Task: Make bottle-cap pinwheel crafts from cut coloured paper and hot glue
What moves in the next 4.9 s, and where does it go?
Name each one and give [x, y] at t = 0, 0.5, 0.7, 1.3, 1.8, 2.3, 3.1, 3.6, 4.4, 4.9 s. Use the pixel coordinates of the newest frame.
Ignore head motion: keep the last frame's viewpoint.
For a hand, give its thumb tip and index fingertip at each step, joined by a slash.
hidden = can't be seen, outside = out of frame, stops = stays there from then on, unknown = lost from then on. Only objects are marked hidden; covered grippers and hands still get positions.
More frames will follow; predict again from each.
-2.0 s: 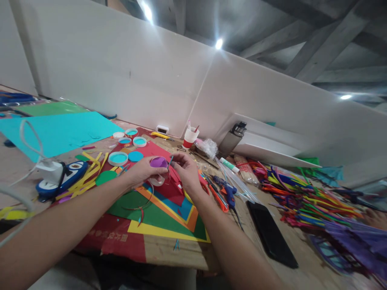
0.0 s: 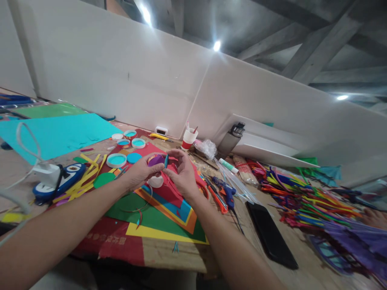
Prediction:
purple-lined bottle cap: [156, 161] [156, 163] [154, 164] [144, 154] [145, 148] [148, 156] [147, 155] [149, 157] [151, 166] hidden
blue paper circle: [166, 161] [167, 161] [173, 160] [167, 171] [165, 193] [160, 198] [163, 200] [163, 199] [164, 201] [164, 177]
left hand: [166, 165]/[166, 157] [165, 162]/[167, 161] [157, 152]/[162, 159] [140, 143]/[152, 148] [140, 137]/[149, 142] [142, 142]/[156, 152] [152, 156]/[153, 151] [152, 155]/[152, 153] [149, 168]/[153, 161] [164, 162]/[165, 168]
right hand: [163, 168]/[171, 152] [165, 166]/[172, 152] [173, 159]/[178, 152] [168, 162]/[167, 164] [161, 198]/[159, 183] [159, 205]/[156, 191] [161, 179]/[164, 178] [163, 208]/[163, 189] [163, 193]/[170, 198] [169, 170]/[170, 178]

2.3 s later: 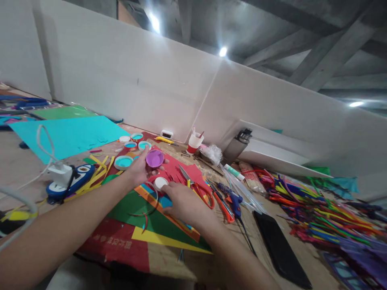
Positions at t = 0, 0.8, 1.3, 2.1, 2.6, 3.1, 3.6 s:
purple-lined bottle cap: [155, 159] [155, 158] [156, 160] [157, 169] hidden hidden hidden
blue paper circle: [166, 202] [170, 204] [169, 203] [170, 205] [171, 181] [167, 177] [155, 161]
left hand: [150, 145]/[163, 155] [159, 159]/[160, 155] [159, 158]/[159, 156] [155, 171]/[159, 163] [172, 166]/[172, 172] [171, 172]/[167, 172] [160, 157]/[160, 156]
right hand: [165, 209]/[162, 194] [168, 183]/[171, 182] [169, 212]/[169, 192] [169, 197]/[176, 202] [175, 174]/[177, 182] [173, 169]/[174, 175] [167, 151]/[166, 154]

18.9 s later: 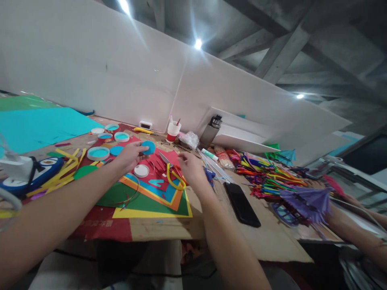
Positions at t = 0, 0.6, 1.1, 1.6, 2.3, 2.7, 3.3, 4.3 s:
blue paper circle: [148, 148] [150, 148] [150, 150] [150, 152] [153, 154] [154, 155] [154, 153] [153, 152]
blue hot glue gun: [209, 174] [207, 172] [198, 133] [180, 149] [178, 151] [178, 151] [183, 149] [206, 168]
left hand: [150, 147]/[149, 145] [150, 146]/[149, 144] [151, 146]/[149, 146] [153, 149]/[151, 149] [156, 152]/[155, 152] [157, 152]/[155, 152] [157, 152]/[155, 150] [156, 150]/[154, 149]
right hand: [180, 158]/[177, 157] [206, 176]/[207, 176] [190, 142]/[191, 138] [176, 157]/[179, 156] [173, 160]/[173, 151] [175, 159]/[174, 150] [179, 157]/[179, 151] [205, 165]/[209, 169]

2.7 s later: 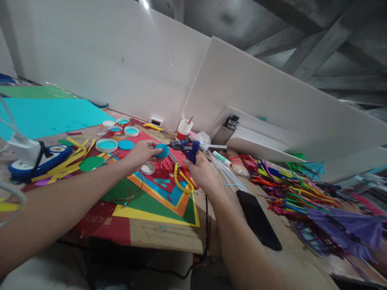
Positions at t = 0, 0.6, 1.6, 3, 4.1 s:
blue paper circle: [162, 151] [162, 150] [162, 148] [170, 157] [172, 163]
blue hot glue gun: [189, 149] [194, 147] [217, 171] [220, 174] [220, 174]
turquoise paper petal: [164, 181] [164, 181] [164, 181] [184, 151] [181, 155]
left hand: [166, 149]/[163, 148] [165, 148]/[164, 147] [165, 147]/[162, 145] [174, 156]/[171, 155] [175, 163]/[173, 161]
right hand: [184, 158]/[184, 148] [189, 156]/[190, 150] [216, 168]/[220, 173] [180, 153]/[184, 157] [178, 157]/[182, 159]

